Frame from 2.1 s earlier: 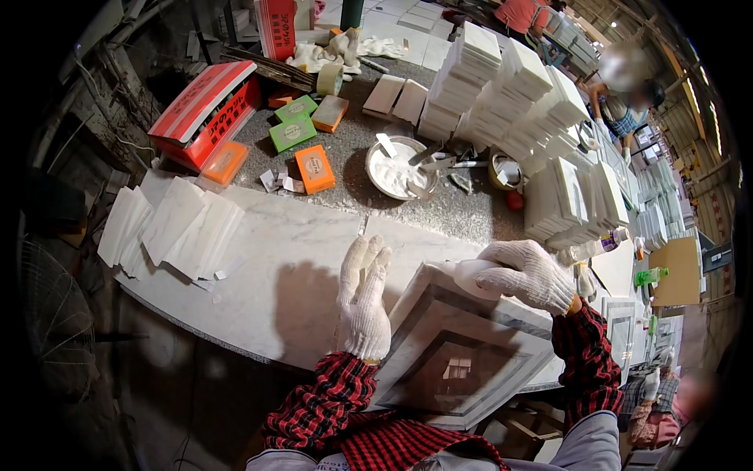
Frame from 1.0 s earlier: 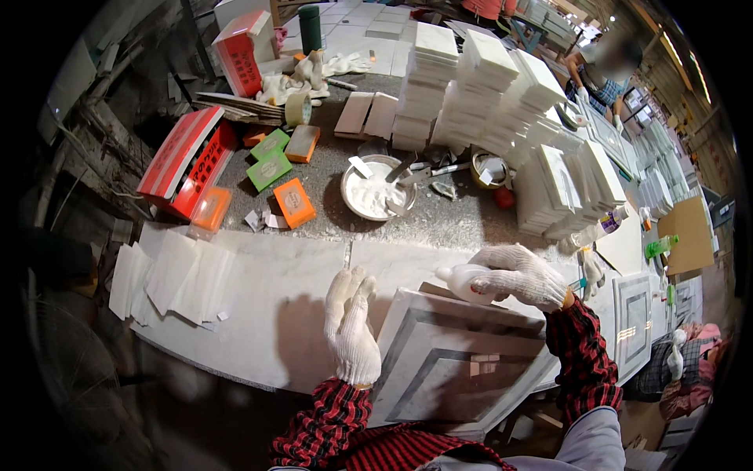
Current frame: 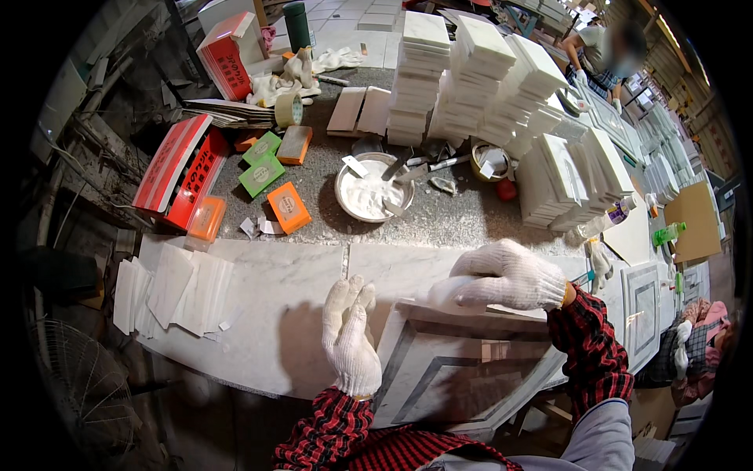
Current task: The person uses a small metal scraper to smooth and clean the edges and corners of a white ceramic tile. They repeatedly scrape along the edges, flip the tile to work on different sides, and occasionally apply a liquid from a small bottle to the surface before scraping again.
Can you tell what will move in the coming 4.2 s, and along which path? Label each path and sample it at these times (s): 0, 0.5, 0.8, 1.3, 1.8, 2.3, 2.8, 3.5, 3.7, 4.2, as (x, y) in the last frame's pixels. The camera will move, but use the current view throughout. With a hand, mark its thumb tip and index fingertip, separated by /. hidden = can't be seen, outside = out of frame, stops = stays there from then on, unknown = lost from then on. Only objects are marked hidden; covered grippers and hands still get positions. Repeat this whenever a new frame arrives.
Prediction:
small white squeeze bottle: (449, 294) (494, 220) (502, 218) stops
flat metal scraper blade: (392, 207) (392, 207) (392, 207) (392, 207) (395, 207) (397, 204) (418, 222) (432, 289) stops
left hand: (356, 310)/(341, 281) (363, 309)/(357, 282) (370, 308)/(367, 283) (377, 307)/(381, 283) stops
right hand: (460, 298)/(459, 278) (498, 230)/(495, 219) (501, 223)/(502, 211) (511, 250)/(513, 250) (403, 207)/(406, 200) (418, 204)/(411, 202) (449, 216)/(442, 217) (467, 281)/(458, 276) stops

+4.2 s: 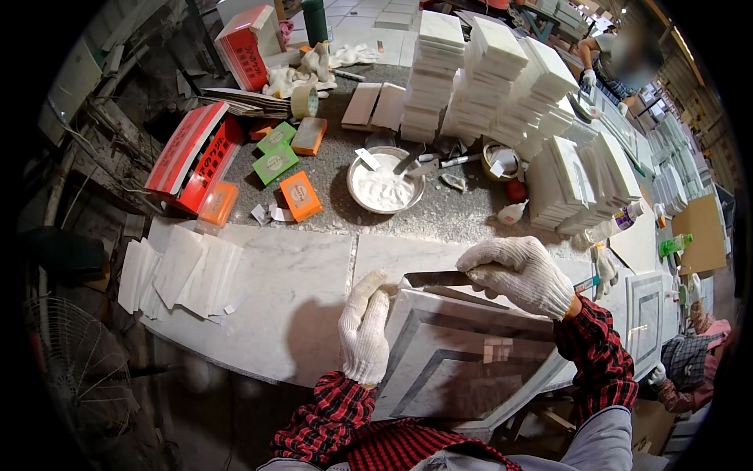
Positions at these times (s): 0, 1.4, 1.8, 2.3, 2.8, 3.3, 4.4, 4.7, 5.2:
white marble tile with gray inlaid borders: (468, 359) (466, 361) (458, 363) (461, 364) (462, 364) (461, 367) (471, 378) (472, 374) (471, 370)
flat metal scraper blade: (438, 279) (451, 275) (466, 270) (447, 245) (449, 258) hidden (429, 285) (424, 281) (419, 271)
left hand: (381, 295)/(383, 274) (426, 318)/(392, 266) (383, 279)/(347, 236) (423, 310)/(385, 257) (400, 312)/(382, 272) (427, 319)/(417, 298) (412, 302)/(417, 277) (409, 301)/(413, 281) (403, 301)/(410, 283)
right hand: (475, 276)/(465, 269) (487, 272)/(477, 267) (501, 269)/(490, 264) (483, 244)/(472, 239) (485, 256)/(476, 254) (440, 184)/(439, 180) (425, 311)/(442, 278) (418, 306)/(438, 275) (408, 300)/(431, 268)

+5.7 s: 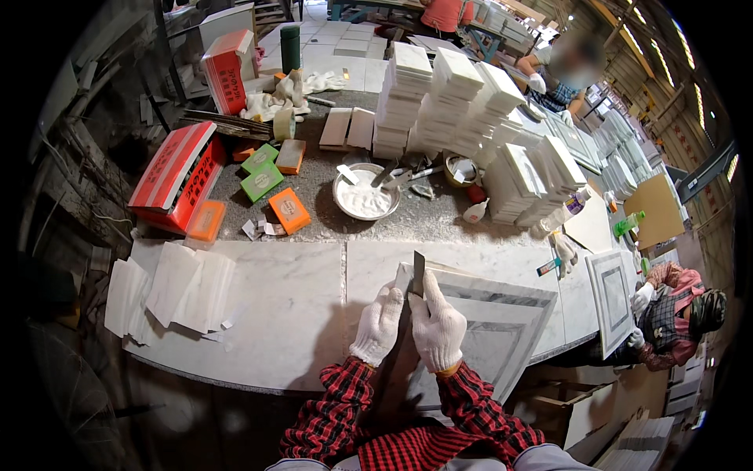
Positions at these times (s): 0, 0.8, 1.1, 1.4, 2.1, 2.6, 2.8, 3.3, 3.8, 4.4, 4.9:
flat metal scraper blade: (418, 272) (433, 285) (394, 305) (369, 319) (417, 285) (414, 266) (416, 263) (411, 265) (409, 269) (409, 276) (420, 271)
left hand: (396, 292)/(397, 283) (388, 289)/(384, 274) (342, 282)/(344, 268) (354, 306)/(354, 300) (365, 324)/(360, 317) (386, 336)/(383, 327) (386, 336)/(383, 328) (388, 337)/(384, 329) (387, 337)/(385, 328) (386, 334)/(380, 322) (387, 335)/(382, 321)
right hand: (416, 297)/(429, 267) (428, 315)/(440, 285) (397, 336)/(407, 303) (374, 350)/(379, 314) (422, 314)/(428, 290) (426, 292)/(428, 266) (424, 290)/(427, 263) (423, 290)/(423, 262) (427, 293)/(423, 266) (423, 309)/(416, 279) (428, 301)/(432, 271)

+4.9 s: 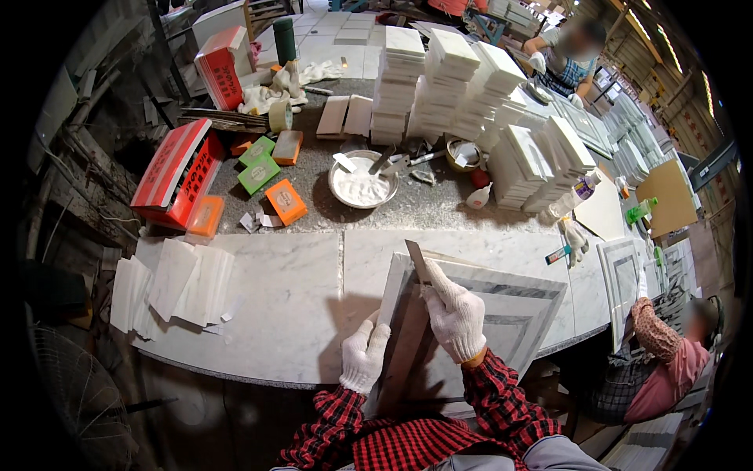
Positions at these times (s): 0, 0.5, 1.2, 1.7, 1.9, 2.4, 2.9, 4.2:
flat metal scraper blade: (416, 260) (406, 258) (377, 296) (362, 310) (377, 312) (412, 271) (403, 262) (484, 230)
left hand: (385, 326)/(380, 312) (383, 327)/(383, 316) (381, 327)/(379, 312) (373, 316)/(365, 316) (376, 315)/(372, 315) (372, 298)/(365, 280) (376, 308)/(381, 290) (331, 348)/(336, 361)
right hand: (426, 291)/(428, 260) (419, 285)/(418, 256) (412, 314)/(395, 284) (384, 344)/(380, 314) (401, 332)/(396, 308) (417, 303)/(425, 272) (405, 293)/(413, 263) (499, 255)/(498, 244)

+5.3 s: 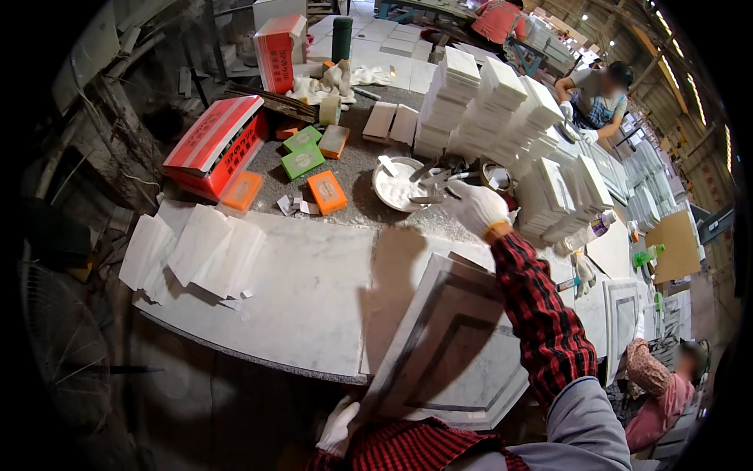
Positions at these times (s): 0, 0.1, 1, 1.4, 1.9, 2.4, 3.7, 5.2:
white marble tile with gray inlaid borders: (453, 347) (461, 348) (458, 356) (462, 355) (458, 355) (462, 344) (438, 339) (542, 338)
left hand: (356, 406)/(353, 395) (365, 404)/(360, 397) (374, 416)/(384, 406) (382, 409)/(396, 397) (383, 406)/(396, 395) (366, 394)/(352, 376) (302, 293)/(256, 268) (474, 308)/(471, 284)
right hand: (452, 201)/(451, 192) (477, 221)/(477, 218) (472, 276)/(477, 267) (476, 280)/(477, 268) (484, 290)/(489, 278) (530, 294)/(525, 285) (483, 339)/(475, 335) (506, 285)/(495, 282)

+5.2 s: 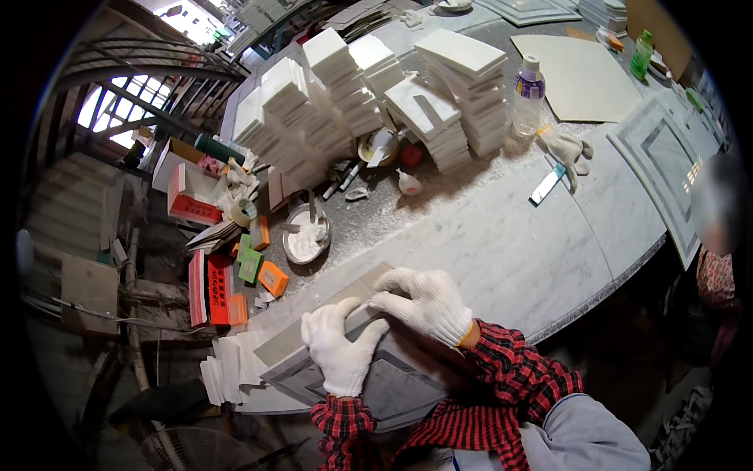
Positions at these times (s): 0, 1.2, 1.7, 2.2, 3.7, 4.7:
flat metal scraper blade: (322, 239) (311, 219) (417, 299) (390, 316) (385, 299) (384, 299)
left hand: (381, 324)/(357, 308) (401, 315)/(374, 293) (380, 321)/(360, 305) (378, 335)/(363, 322) (382, 334)/(371, 318) (382, 333)/(371, 318)
right hand: (376, 299)/(382, 291) (331, 212)/(332, 209) (437, 318)/(420, 308) (419, 333)/(403, 316) (407, 318)/(387, 320) (403, 321)/(385, 320)

